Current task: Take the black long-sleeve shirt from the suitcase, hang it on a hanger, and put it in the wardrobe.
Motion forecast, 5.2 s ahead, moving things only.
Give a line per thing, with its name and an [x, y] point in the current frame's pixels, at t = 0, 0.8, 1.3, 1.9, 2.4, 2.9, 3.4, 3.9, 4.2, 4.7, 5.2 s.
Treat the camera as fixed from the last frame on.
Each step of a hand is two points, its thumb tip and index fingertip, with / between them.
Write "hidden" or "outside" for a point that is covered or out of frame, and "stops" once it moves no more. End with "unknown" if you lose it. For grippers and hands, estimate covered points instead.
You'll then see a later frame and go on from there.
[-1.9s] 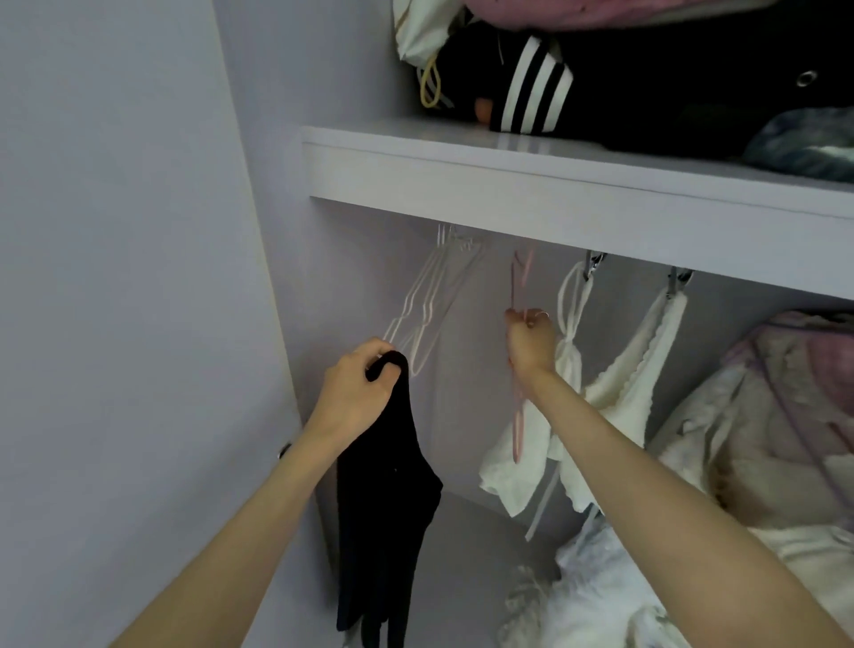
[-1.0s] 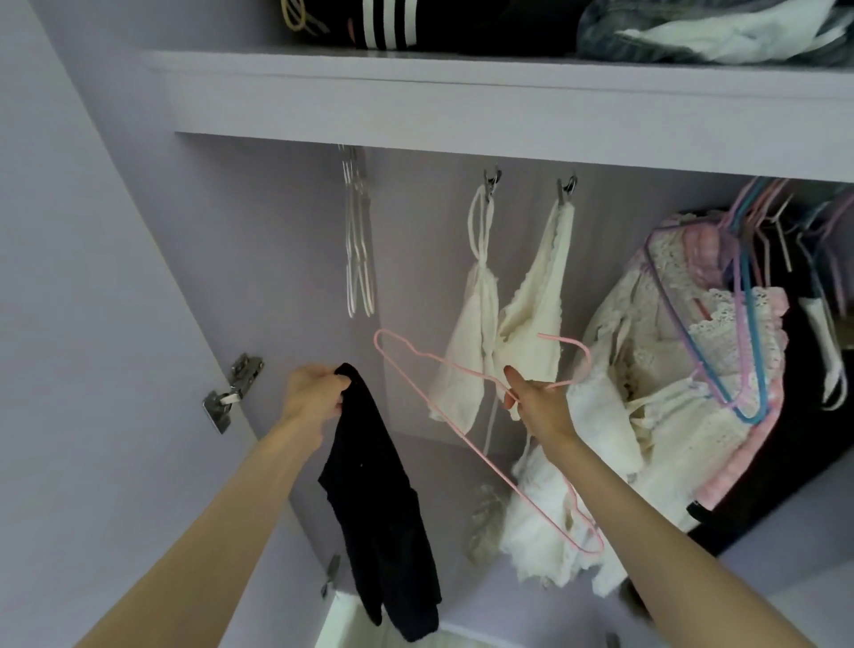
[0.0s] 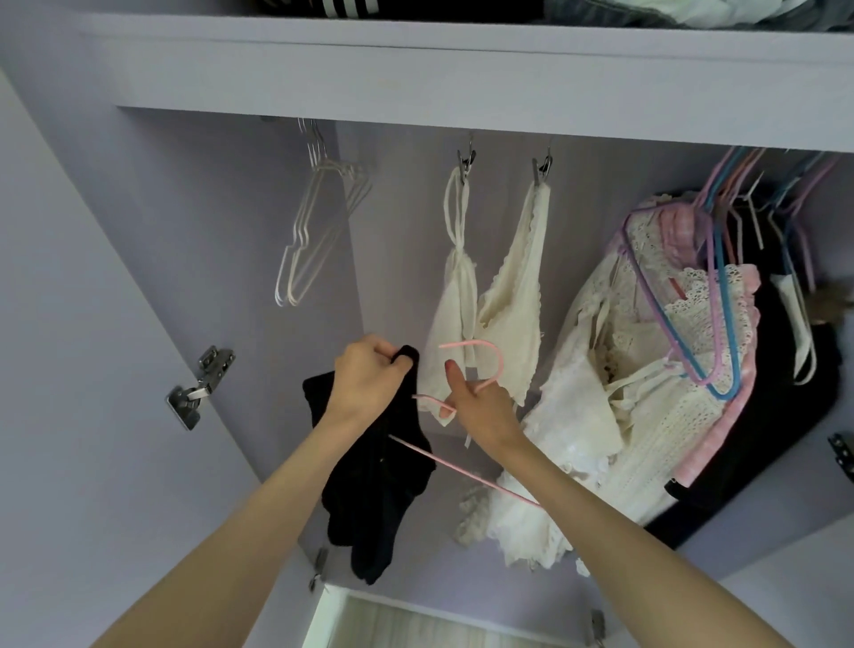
black long-sleeve shirt: [376, 468] [392, 474] [340, 477] [366, 446] [403, 458] [410, 464] [423, 446] [472, 465] [570, 493] [633, 466] [608, 369]
pink hanger: [447, 434] [426, 368] [365, 324] [335, 352] [413, 365] [409, 356] [447, 335] [509, 359] [591, 383] [661, 298] [698, 199]
left hand: [406, 351]/[401, 362] [401, 349]/[423, 342] [359, 260]/[353, 313] [320, 331]/[332, 336] [405, 336]/[404, 345] [407, 326]/[411, 333] [340, 343]/[341, 346] [414, 372]/[413, 355] [456, 345]/[466, 329] [512, 241]/[553, 158] [495, 211]/[551, 104]
right hand: [448, 359]/[444, 411] [453, 349]/[465, 389] [366, 459]/[366, 445] [511, 389]/[508, 391] [472, 379]/[462, 370] [473, 349]/[484, 353] [516, 350]/[541, 364] [598, 375]/[609, 399] [643, 424]/[653, 427] [683, 347]/[681, 349] [712, 220]/[699, 246]

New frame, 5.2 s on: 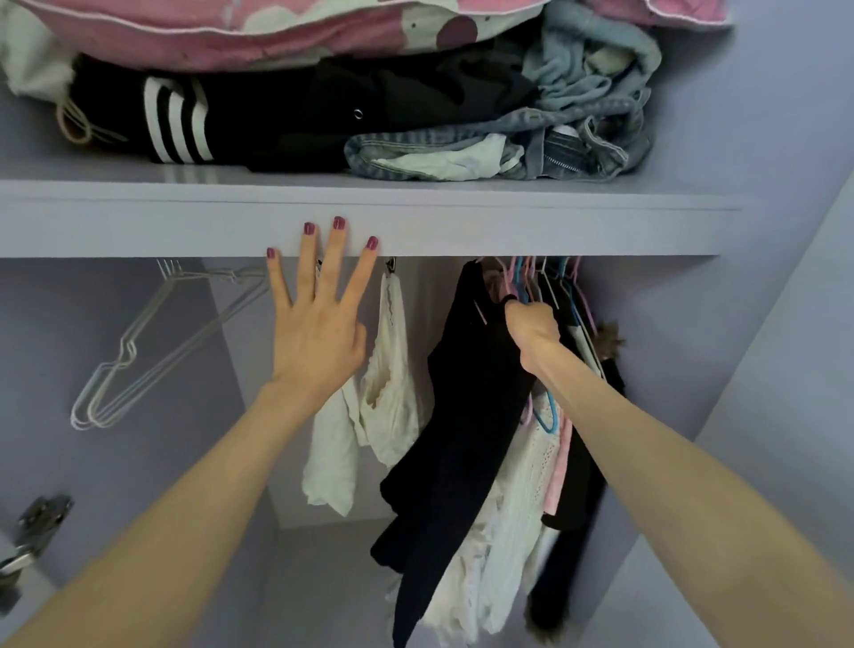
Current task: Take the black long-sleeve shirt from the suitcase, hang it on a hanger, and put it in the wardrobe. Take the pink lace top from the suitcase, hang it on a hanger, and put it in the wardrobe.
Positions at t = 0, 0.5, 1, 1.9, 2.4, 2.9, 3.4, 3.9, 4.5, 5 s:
black long-sleeve shirt: [460, 428] [478, 425] [485, 444] [507, 426] stops
left hand: [340, 312]/[363, 233] [341, 311]/[364, 233] [355, 357]/[364, 284] outside outside outside outside outside outside unknown
right hand: [509, 297]/[509, 315] [524, 326]/[514, 340] [517, 352]/[528, 351] outside outside outside outside outside outside outside

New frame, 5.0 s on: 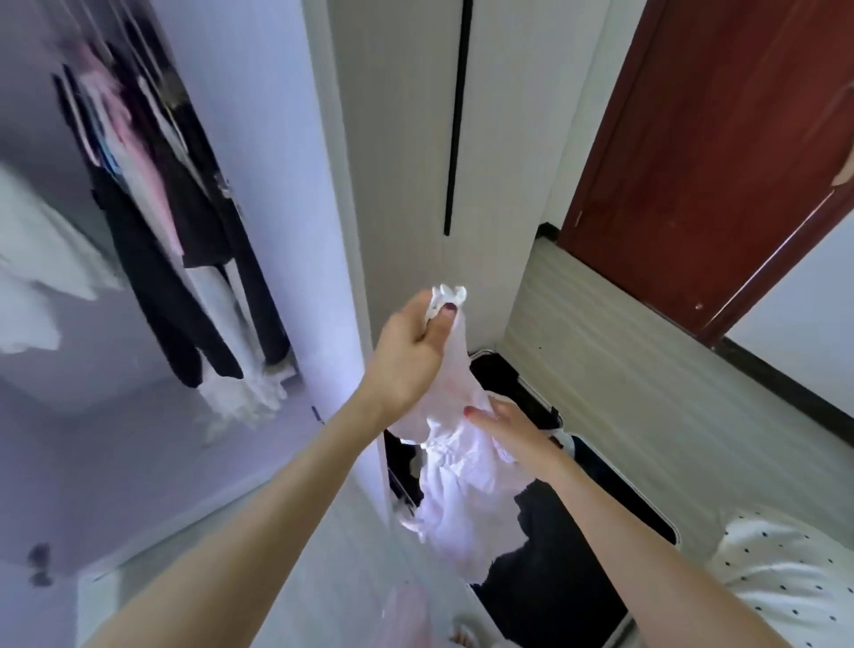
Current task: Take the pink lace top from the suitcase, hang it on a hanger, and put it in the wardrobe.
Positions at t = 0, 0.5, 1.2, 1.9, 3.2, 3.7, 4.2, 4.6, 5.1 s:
pink lace top: [456, 448] [250, 482] [31, 392] outside outside outside outside outside outside
left hand: [449, 299]/[433, 329] outside/[57, 385] outside outside outside outside outside outside outside
right hand: [458, 409]/[461, 403] [274, 410]/[255, 421] [23, 285]/outside outside outside outside outside outside outside

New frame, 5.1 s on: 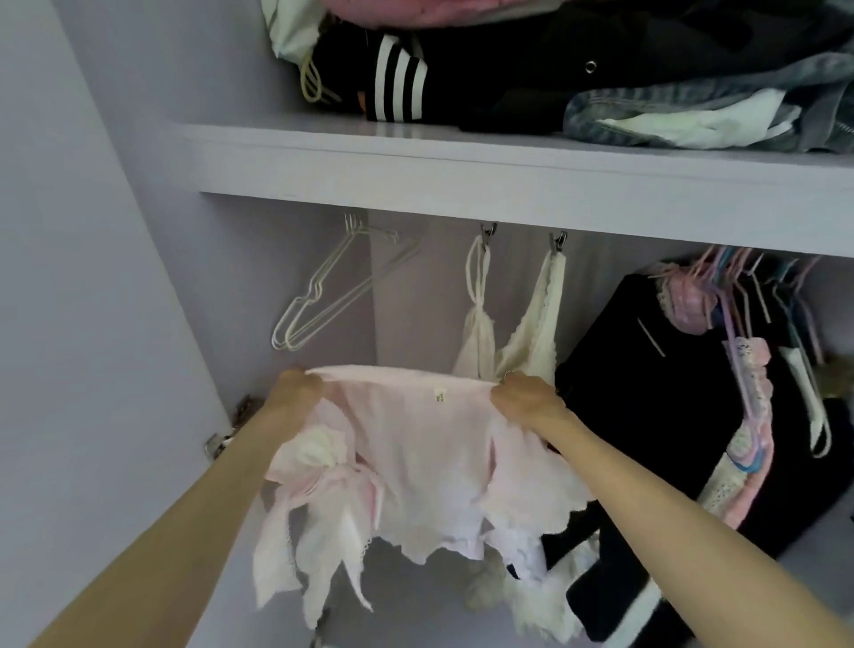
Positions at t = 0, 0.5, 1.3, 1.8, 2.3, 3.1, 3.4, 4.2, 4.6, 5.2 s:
pink lace top: [414, 468] [381, 440] [289, 427] [290, 428] [304, 445] [332, 436] [323, 431] [320, 428] [329, 427] [346, 525]
white wire hanger: hidden hidden [334, 267] [349, 280] [378, 290] [397, 286] [401, 283] [408, 279] [402, 282] [444, 381]
white wire hanger: hidden hidden hidden [255, 247] [255, 247] [303, 252] [296, 246] [281, 241] [295, 238] [363, 343]
left hand: [310, 386]/[318, 382] [305, 373]/[319, 364] [259, 334]/[278, 317] [259, 333]/[280, 317] [296, 343]/[319, 324] [334, 332]/[353, 329] [335, 326]/[361, 321] [323, 317]/[340, 320] [345, 315]/[363, 306] [369, 420]/[378, 418]
right hand: [505, 395]/[502, 405] [457, 369]/[445, 366] [315, 266]/[314, 279] [352, 275]/[337, 263] [372, 273]/[364, 265] [396, 269]/[380, 266] [400, 265]/[387, 267] [412, 265]/[389, 263] [408, 259]/[384, 251] [452, 371]/[431, 363]

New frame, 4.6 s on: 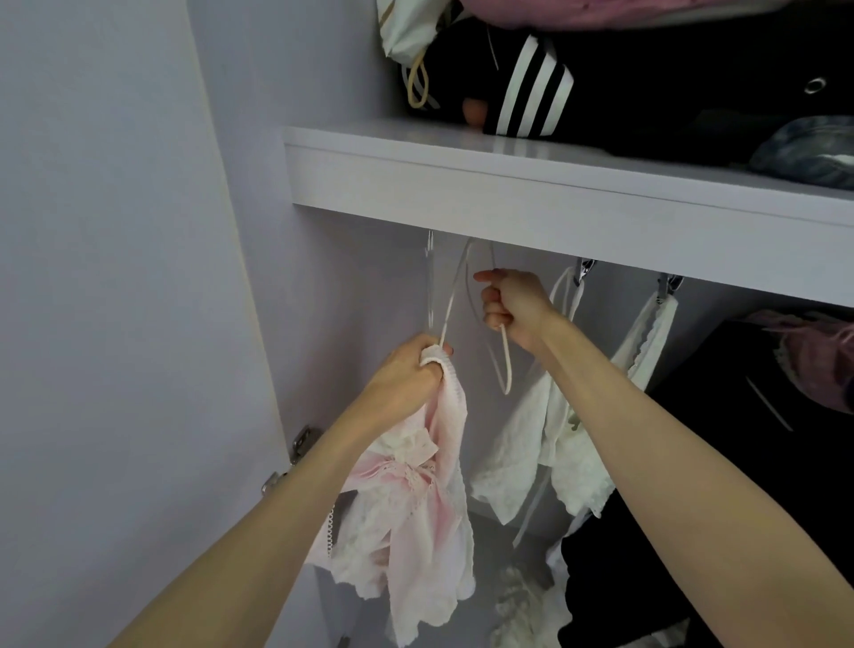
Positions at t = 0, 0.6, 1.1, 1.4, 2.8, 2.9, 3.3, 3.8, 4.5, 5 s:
pink lace top: [407, 488] [414, 606] [425, 605] [423, 593] [408, 607] [405, 606] [383, 608] [389, 583] [418, 512] [426, 521]
white wire hanger: [491, 318] [523, 433] [534, 440] [525, 438] [512, 431] [517, 431] [520, 443] [538, 440] [541, 454] [570, 485]
white wire hanger: [455, 297] [503, 427] [526, 437] [520, 426] [476, 418] [471, 417] [438, 409] [447, 364] [468, 312] [480, 330]
left hand: [434, 356]/[452, 345] [445, 478]/[451, 474] [451, 479]/[460, 479] [450, 481]/[456, 477] [393, 506]/[409, 503] [389, 505]/[405, 501] [377, 497]/[389, 495] [375, 477]/[398, 456] [417, 362]/[419, 358] [419, 397]/[404, 345]
right hand: [500, 292]/[476, 281] [534, 423]/[508, 409] [540, 431]/[516, 419] [533, 430]/[508, 416] [507, 410]/[491, 412] [510, 408]/[495, 411] [529, 426]/[504, 424] [542, 434]/[524, 429] [552, 443]/[528, 431] [567, 450]/[551, 441]

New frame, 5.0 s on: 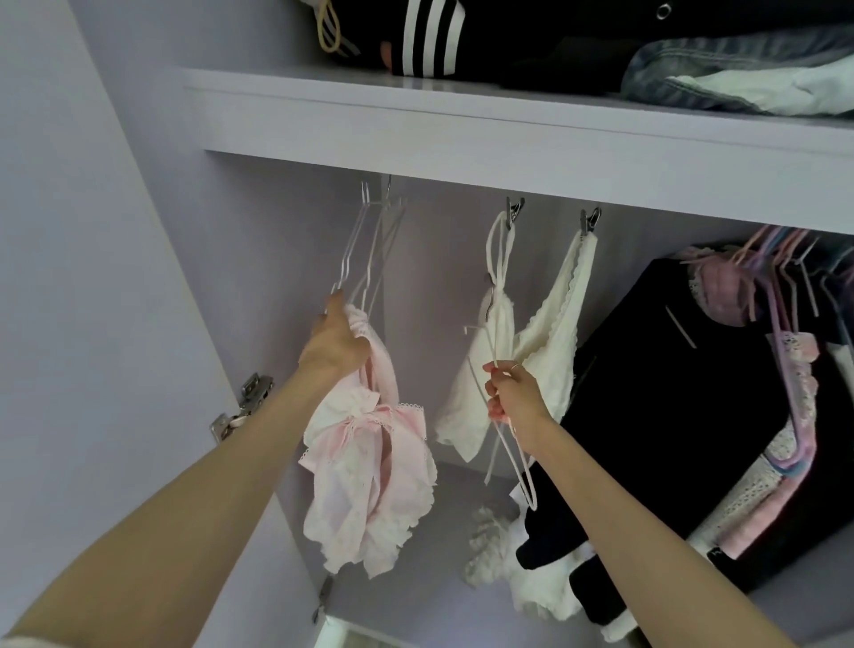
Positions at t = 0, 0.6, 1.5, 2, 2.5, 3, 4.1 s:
pink lace top: [370, 448] [368, 508] [367, 554] [452, 553] [423, 573] [394, 539] [485, 580]
white wire hanger: [499, 408] [497, 466] [558, 555] [544, 526] [522, 465] [465, 367] [459, 413]
white wire hanger: [378, 254] [392, 289] stops
left hand: [356, 338]/[341, 292] [348, 396]/[359, 395] [378, 434]/[369, 420] [505, 455]/[497, 427] [469, 414]/[490, 403] [439, 310]/[418, 378] [434, 400]/[421, 428]
right hand: [497, 377]/[482, 371] [516, 406]/[499, 445] [595, 489]/[630, 562] [571, 439]/[530, 493] [575, 481]/[571, 518] [507, 481]/[496, 451] [640, 421]/[636, 453]

